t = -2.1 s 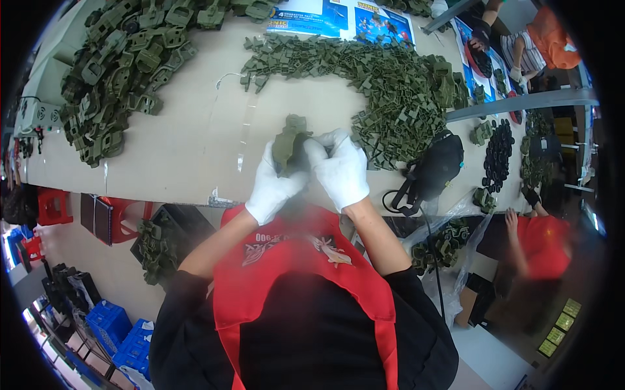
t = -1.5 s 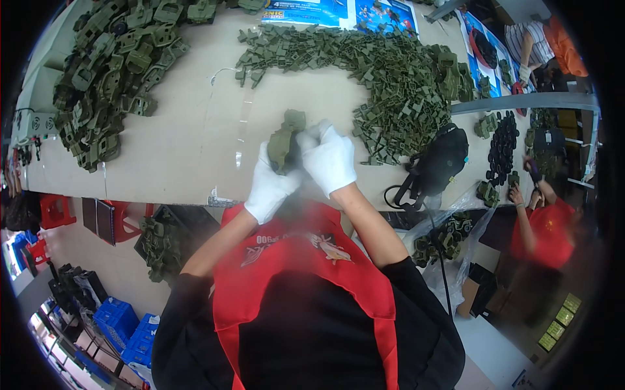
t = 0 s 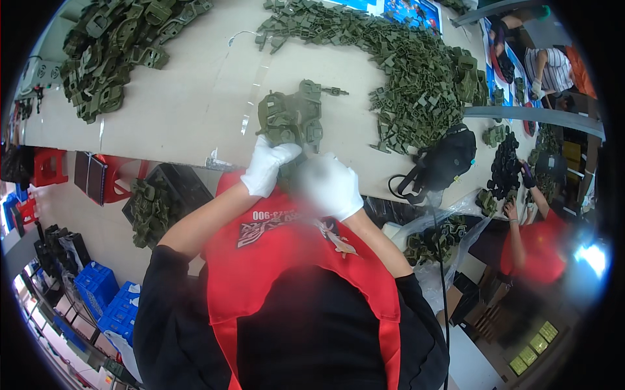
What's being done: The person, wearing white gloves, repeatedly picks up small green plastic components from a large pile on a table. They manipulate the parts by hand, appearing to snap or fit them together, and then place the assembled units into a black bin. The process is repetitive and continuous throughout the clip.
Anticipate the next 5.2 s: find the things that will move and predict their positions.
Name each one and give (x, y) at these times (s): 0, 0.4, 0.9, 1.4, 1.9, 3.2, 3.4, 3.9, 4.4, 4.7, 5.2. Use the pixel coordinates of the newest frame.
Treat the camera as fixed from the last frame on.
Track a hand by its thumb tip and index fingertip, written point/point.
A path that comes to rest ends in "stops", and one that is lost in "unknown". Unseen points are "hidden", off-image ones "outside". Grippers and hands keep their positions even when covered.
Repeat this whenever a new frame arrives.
green toy vehicle chassis: (281, 135) (279, 137) (276, 135) (273, 133) (272, 133) (283, 126) (276, 116) (275, 122) (278, 178) (296, 189) (296, 190)
green toy vehicle body shell: (311, 115) (311, 115) (311, 115) (311, 115) (311, 115) (291, 114) (282, 105) (279, 112) (289, 165) (303, 180) (304, 182)
left hand: (294, 146)/(289, 130) (291, 155)/(292, 142) (291, 153)/(291, 136) (286, 142)/(288, 128) (284, 147)/(292, 148) (266, 127)/(294, 100) (287, 103)/(289, 80) (285, 154)/(288, 149) (299, 191)/(298, 156) (310, 212)/(298, 162) (307, 216)/(293, 162)
right hand: (309, 168)/(317, 165) (301, 169)/(306, 167) (295, 165)/(300, 163) (303, 160)/(310, 155) (297, 157)/(304, 157) (306, 114)/(305, 93) (298, 97)/(295, 73) (306, 137)/(310, 111) (295, 178)/(305, 135) (316, 190)/(311, 144) (309, 211)/(311, 164)

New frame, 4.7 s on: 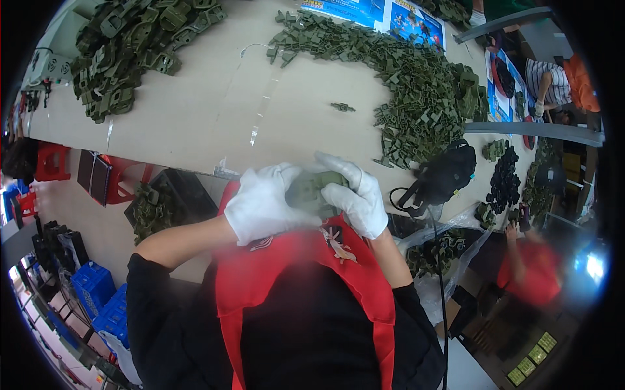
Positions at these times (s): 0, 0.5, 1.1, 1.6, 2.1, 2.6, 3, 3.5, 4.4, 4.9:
green toy vehicle chassis: (305, 200) (305, 201) (287, 192) (284, 188) (288, 177) (290, 188) (294, 181) (348, 129) (479, 96) hidden
green toy vehicle body shell: (312, 191) (314, 193) (295, 180) (288, 180) (286, 172) (285, 183) (297, 175) (359, 119) (479, 92) hidden
green toy vehicle chassis: hidden hidden hidden hidden hidden hidden hidden hidden (171, 54) (271, 74)
green toy vehicle body shell: hidden hidden hidden hidden hidden hidden hidden hidden (172, 51) (271, 68)
left hand: (317, 222)/(307, 174) (314, 225)/(302, 174) (303, 196)/(304, 175) (298, 184)/(294, 154) (288, 198)/(283, 161) (295, 205)/(287, 164) (301, 197)/(293, 149) (346, 181)/(343, 135) (174, 58)/(147, 74) (253, 105)/(261, 79)
right hand: (324, 201)/(319, 157) (316, 221)/(320, 176) (314, 177)/(316, 148) (319, 164)/(322, 143) (291, 186)/(296, 157) (296, 192)/(290, 173) (291, 217)/(300, 160) (346, 118)/(341, 110) (472, 86)/(464, 80) (324, 111)/(321, 103)

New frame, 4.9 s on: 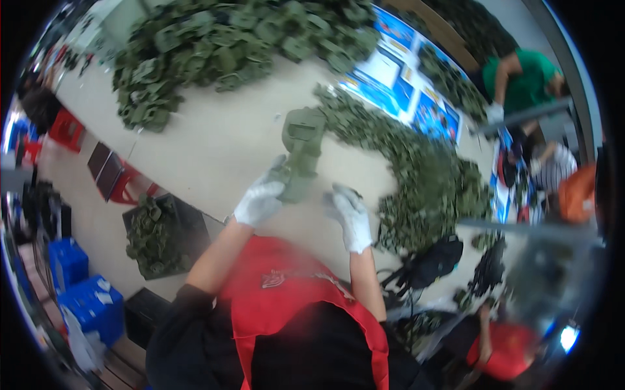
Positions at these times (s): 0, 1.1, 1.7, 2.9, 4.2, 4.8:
green toy vehicle chassis: (301, 156) (288, 202) (303, 217) (310, 222) (309, 216) (301, 203)
green toy vehicle body shell: (303, 151) (321, 209) hidden hidden hidden hidden
left hand: (280, 184)/(290, 156) (281, 229)/(297, 196) (313, 222)/(313, 204) (322, 227)/(321, 197) (311, 219)/(316, 218) (309, 218)/(313, 198)
right hand: (337, 198)/(335, 187) (315, 224)/(320, 212) (348, 214)/(356, 192) (340, 219)/(341, 215) (361, 232)/(367, 224) (326, 237)/(333, 229)

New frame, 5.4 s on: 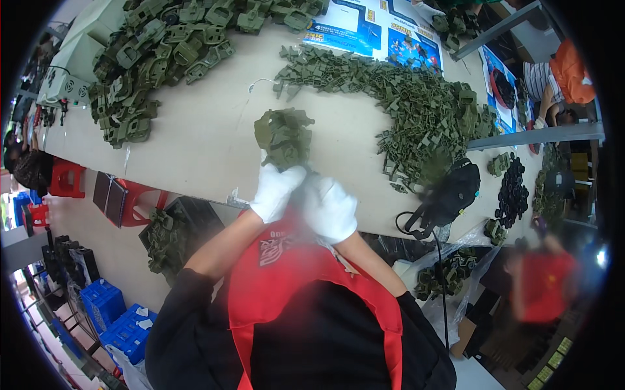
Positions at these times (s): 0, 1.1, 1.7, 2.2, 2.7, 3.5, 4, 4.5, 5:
green toy vehicle chassis: (290, 156) (260, 162) (293, 164) (285, 158) (312, 215) (329, 192) (306, 201) (314, 221) (310, 204)
green toy vehicle body shell: hidden (319, 147) (298, 152) (284, 148) (321, 208) (331, 184) (304, 194) (310, 213) (312, 199)
left hand: (302, 171)/(304, 163) (235, 153)/(259, 146) (289, 169)/(302, 136) (304, 157)/(307, 139) (318, 239)/(322, 195) (298, 211)/(285, 162) (300, 217)/(305, 189) (308, 224)/(305, 192) (315, 217)/(308, 178)
right hand: (309, 188)/(312, 183) (316, 139)/(323, 131) (312, 154)/(313, 133) (313, 179)/(320, 147) (335, 229)/(328, 189) (377, 184)/(376, 170) (303, 209)/(308, 187) (313, 214)/(309, 198) (306, 238)/(315, 204)

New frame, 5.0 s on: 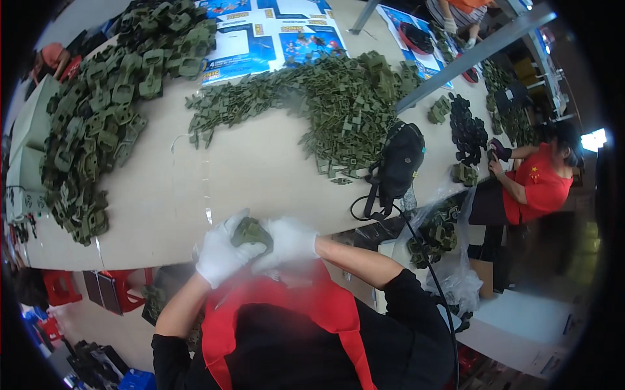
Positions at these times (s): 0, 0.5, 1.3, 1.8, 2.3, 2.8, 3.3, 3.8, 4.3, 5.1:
green toy vehicle chassis: (252, 237) (368, 74) hidden hidden hidden hidden hidden hidden hidden hidden
green toy vehicle body shell: (252, 232) (367, 70) hidden hidden hidden hidden hidden hidden hidden hidden
green toy vehicle chassis: hidden hidden (92, 164) (221, 177) (218, 205) (234, 201) (239, 209) (237, 193) (239, 208) (242, 220)
green toy vehicle body shell: hidden hidden (88, 159) (211, 175) (258, 189) (275, 175) stops
small green axle piece: hidden hidden hidden hidden hidden hidden (292, 129) (251, 173) hidden hidden
left hand: (260, 247)/(244, 214) (214, 196)/(198, 190) (102, 171)/(94, 177) (232, 207)/(202, 183) (224, 226)/(225, 193) (235, 190)/(242, 186) (242, 200)/(232, 177) (250, 200)/(234, 181) (243, 204)/(223, 182) (248, 215)/(232, 191)
right hand: (259, 269)/(259, 234) (380, 74)/(371, 71) (308, 129)/(302, 130) (228, 195)/(224, 187) (265, 211)/(259, 199) (306, 135)/(307, 133) (293, 136)/(290, 132) (248, 180)/(259, 169) (240, 186)/(244, 182) (255, 182)/(257, 185)

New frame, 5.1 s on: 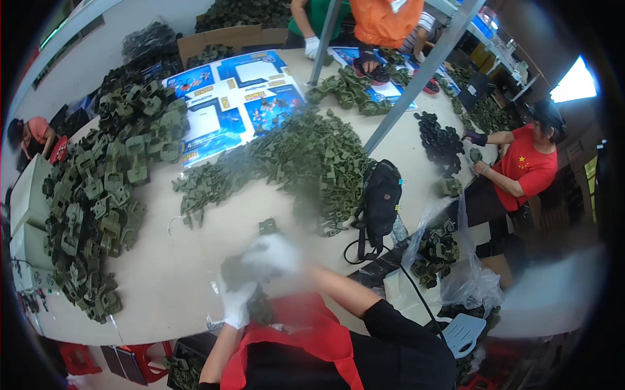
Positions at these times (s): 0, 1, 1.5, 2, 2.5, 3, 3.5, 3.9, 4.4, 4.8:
green toy vehicle chassis: (246, 288) (226, 283) (242, 291) (239, 298) (229, 295) (217, 292) (215, 291) (223, 292) (220, 288) (212, 287)
green toy vehicle body shell: (269, 230) (269, 230) (269, 230) (269, 230) (269, 230) (262, 232) (253, 243) (216, 285) (213, 281) (206, 281)
small green axle piece: hidden (284, 239) (270, 296) (264, 310) hidden hidden hidden hidden hidden hidden
left hand: (251, 283)/(232, 264) (223, 274)/(230, 273) (249, 289)/(239, 279) (252, 303)/(246, 292) (233, 290)/(234, 283) (212, 286)/(212, 277) (195, 296)/(214, 274) (204, 306)/(216, 267) (216, 282)/(219, 263) (215, 284)/(212, 265)
right hand: (249, 254)/(253, 256) (289, 229)/(285, 228) (273, 299)/(274, 290) (267, 310)/(272, 308) (257, 284)/(264, 283) (262, 245)/(274, 231) (252, 238)/(251, 227) (228, 279)/(219, 268) (226, 270)/(218, 246) (237, 289)/(236, 265)

